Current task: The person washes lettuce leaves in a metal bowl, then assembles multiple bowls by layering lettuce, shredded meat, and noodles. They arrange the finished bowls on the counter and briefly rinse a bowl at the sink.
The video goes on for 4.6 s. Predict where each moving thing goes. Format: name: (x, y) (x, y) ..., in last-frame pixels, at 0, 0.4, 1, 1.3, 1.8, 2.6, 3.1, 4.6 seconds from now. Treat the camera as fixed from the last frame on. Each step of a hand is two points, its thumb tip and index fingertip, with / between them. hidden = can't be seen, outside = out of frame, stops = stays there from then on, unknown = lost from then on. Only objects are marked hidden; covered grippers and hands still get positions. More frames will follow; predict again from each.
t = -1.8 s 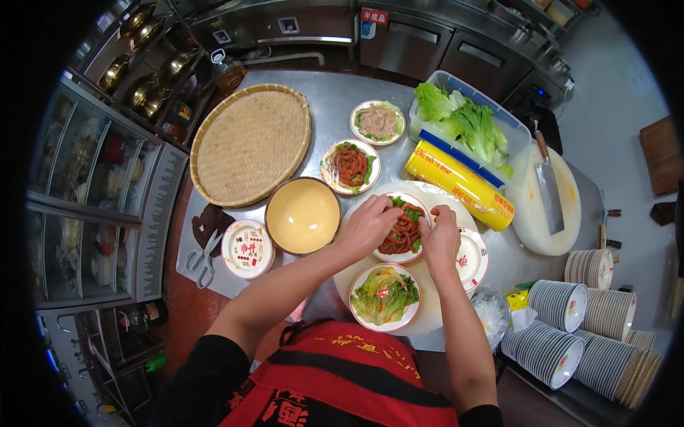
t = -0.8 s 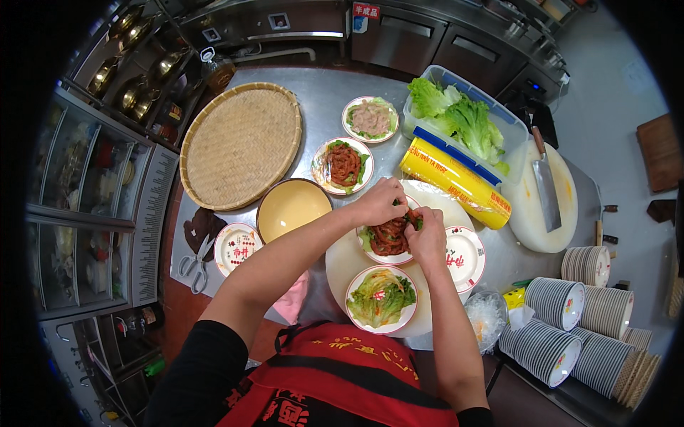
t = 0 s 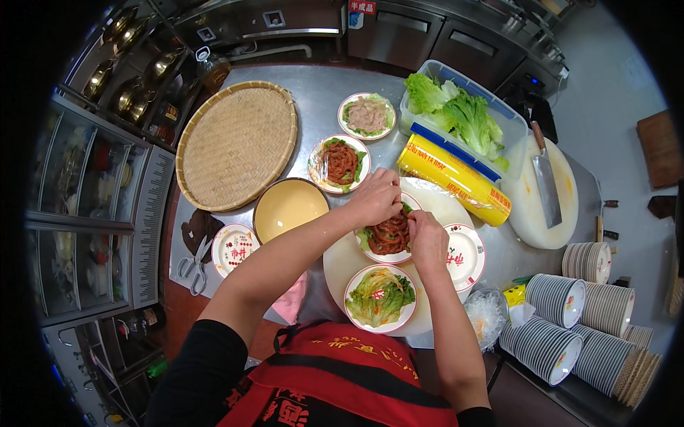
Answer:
dark brown cloth: (200, 232) (200, 232) (200, 232) (200, 232) (200, 232) (200, 232) (200, 232) (185, 219)
left hand: (397, 207)/(393, 202) (383, 188)/(382, 182) (316, 162)/(313, 155) (323, 155)/(314, 150) (319, 169)/(314, 163) (366, 216)/(366, 206) (294, 285)/(294, 278) (217, 266)/(207, 257)
right hand: (412, 220)/(414, 216) (431, 220)/(431, 210) (424, 230)/(422, 219) (481, 255)/(481, 246) (450, 274)/(449, 265) (501, 248)/(499, 240) (441, 227)/(432, 222) (184, 201)/(188, 198)

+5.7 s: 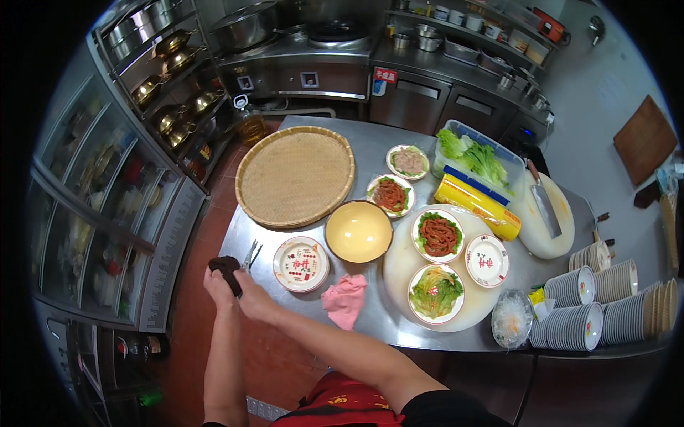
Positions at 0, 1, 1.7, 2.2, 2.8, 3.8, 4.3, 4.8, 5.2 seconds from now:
dark brown cloth: (226, 271) (251, 260) stops
green lettuce leaf: hidden (481, 174) (490, 170) (493, 220) (478, 261) (493, 241) (478, 262) (479, 258) (481, 263)
left hand: (218, 270)/(222, 260) (262, 309)/(266, 326) (384, 256)/(381, 253) (494, 232)/(493, 234) (474, 275)/(474, 273) (487, 256)/(480, 241) (469, 276)/(472, 253) (474, 286)/(475, 282) (444, 231)/(443, 228)
right hand: (237, 292)/(232, 271) (488, 185)/(491, 186) (498, 165)/(500, 157) (501, 240)/(517, 216) (483, 281)/(485, 279) (491, 260)/(490, 258) (478, 281)/(483, 283) (491, 276)/(492, 269) (492, 279)/(492, 271)

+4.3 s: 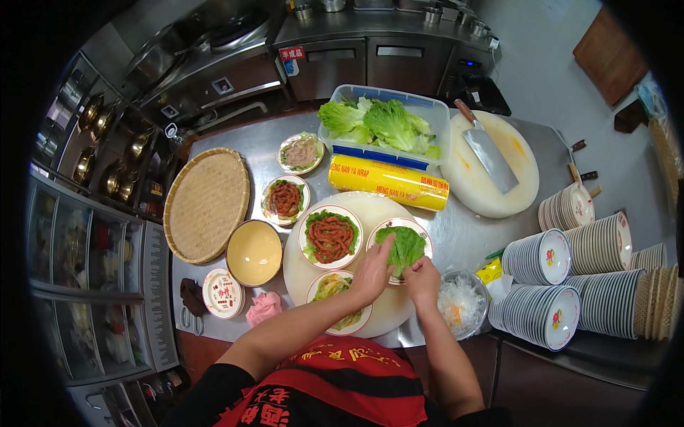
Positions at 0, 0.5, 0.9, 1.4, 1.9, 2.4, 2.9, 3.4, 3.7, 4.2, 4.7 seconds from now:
red marinated meat strip: hidden hidden hidden hidden (260, 189) (242, 171) (223, 146) (336, 192) (399, 246) (400, 248) (394, 258)
left hand: (390, 268)/(389, 241) (398, 279)/(399, 274) (343, 226)/(342, 223) (277, 209)/(270, 206) (272, 206)/(271, 204) (278, 206)/(272, 194) (282, 164)/(281, 149) (385, 195)/(387, 182) (405, 227)/(408, 224) (395, 234)/(398, 230) (389, 242)/(392, 239)
right hand: (407, 268)/(415, 269) (416, 265)/(416, 256) (417, 268)/(416, 258) (321, 206)/(315, 204) (310, 207)/(307, 207) (286, 171)/(286, 169) (269, 139)/(269, 139) (390, 171)/(388, 170) (424, 211)/(421, 209) (413, 219)/(406, 217) (415, 240)/(411, 239)

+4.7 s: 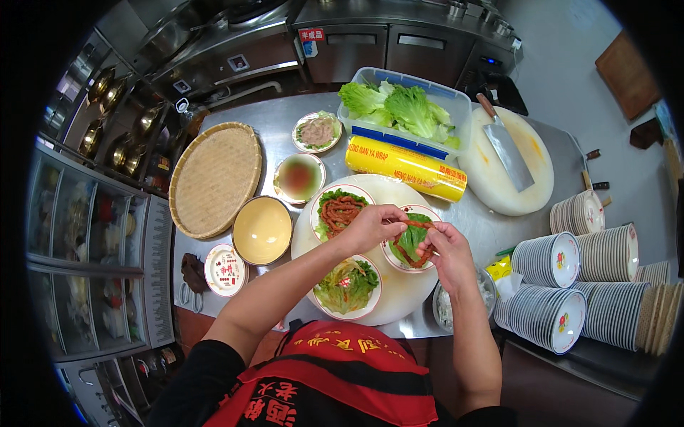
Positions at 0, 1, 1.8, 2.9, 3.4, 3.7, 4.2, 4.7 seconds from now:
red marinated meat strip: hidden hidden hidden (303, 180) (282, 155) (278, 132) (412, 183) (428, 223)
left hand: (404, 228)/(407, 225) (399, 221)/(396, 218) (404, 228)/(411, 222) (304, 178)/(300, 178) (273, 142)/(274, 144) (276, 119)/(279, 122) (421, 163)/(422, 167) (436, 205)/(436, 209)
right hand: (431, 228)/(427, 227) (424, 220)/(427, 216) (424, 267)/(417, 255) (425, 262)/(419, 255) (400, 241)/(393, 233) (371, 196)/(366, 182) (410, 205)/(408, 184) (428, 231)/(422, 224)

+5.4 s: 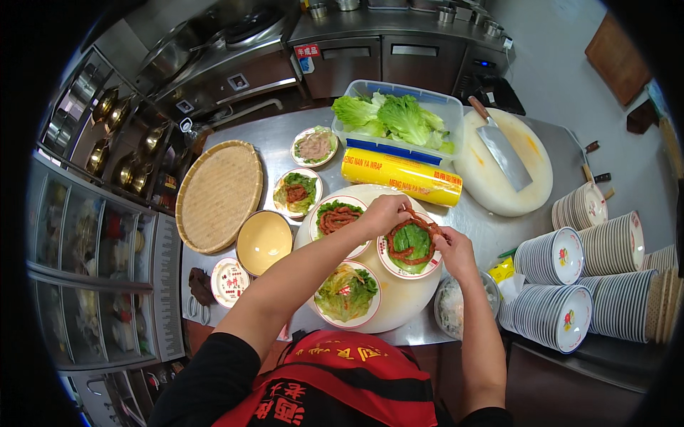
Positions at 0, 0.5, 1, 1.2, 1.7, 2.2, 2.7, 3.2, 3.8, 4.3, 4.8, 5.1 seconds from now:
red marinated meat strip: (420, 226) (428, 231) (429, 238) (426, 236) (419, 227) (419, 226) (414, 226) (414, 226) (414, 226) (414, 226) hidden hidden
red marinated meat strip: (296, 193) (296, 193) (296, 193) (296, 193) (296, 193) (296, 193) (296, 193) (296, 193) (302, 197) (291, 186) (287, 152) (362, 170)
left hand: (409, 216)/(407, 212) (414, 219)/(413, 214) (415, 222)/(414, 218) (396, 245)/(400, 240) (386, 249)/(391, 246) (383, 252)/(389, 246) (388, 232)/(390, 224) (391, 232)/(394, 224) (299, 195)/(296, 193) (292, 182)/(289, 184) (294, 147)/(295, 150) (360, 148)/(364, 152)
right hand: (437, 236)/(434, 232) (442, 253)/(444, 249) (430, 269)/(435, 256) (430, 274)/(430, 262) (412, 253)/(410, 248) (410, 255)/(409, 250) (413, 275)/(412, 271) (413, 278)/(411, 270) (428, 275)/(424, 265) (418, 273)/(413, 265) (361, 207)/(362, 181) (378, 197)/(377, 182)

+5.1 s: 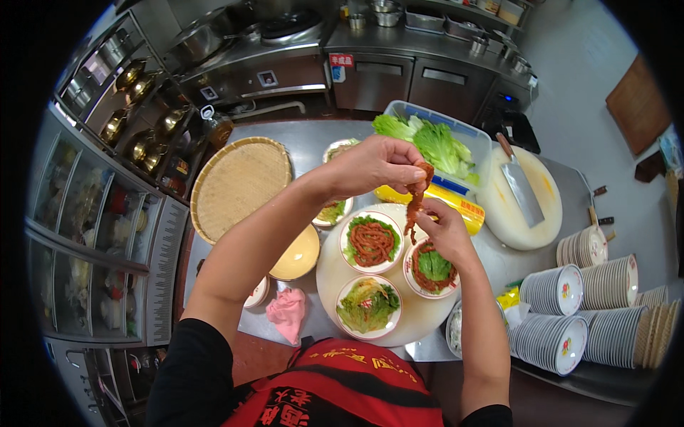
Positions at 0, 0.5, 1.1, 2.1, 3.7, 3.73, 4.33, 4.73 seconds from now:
red marinated meat strip: (418, 194) (453, 250) (439, 272) (446, 259) (432, 257) stops
left hand: (421, 174)/(421, 178) (439, 249)/(441, 247) (408, 269)/(417, 269) (430, 266)/(438, 257) (418, 262)/(417, 259) (417, 262)/(416, 259) (380, 221)/(381, 216) (325, 208)/(328, 203)
right hand: (415, 219)/(415, 205) (456, 256)/(453, 250) (459, 280)/(454, 275) (453, 268)/(450, 259) (448, 269)/(449, 261) (448, 269)/(449, 261) (459, 278)/(457, 269) (459, 289)/(458, 281)

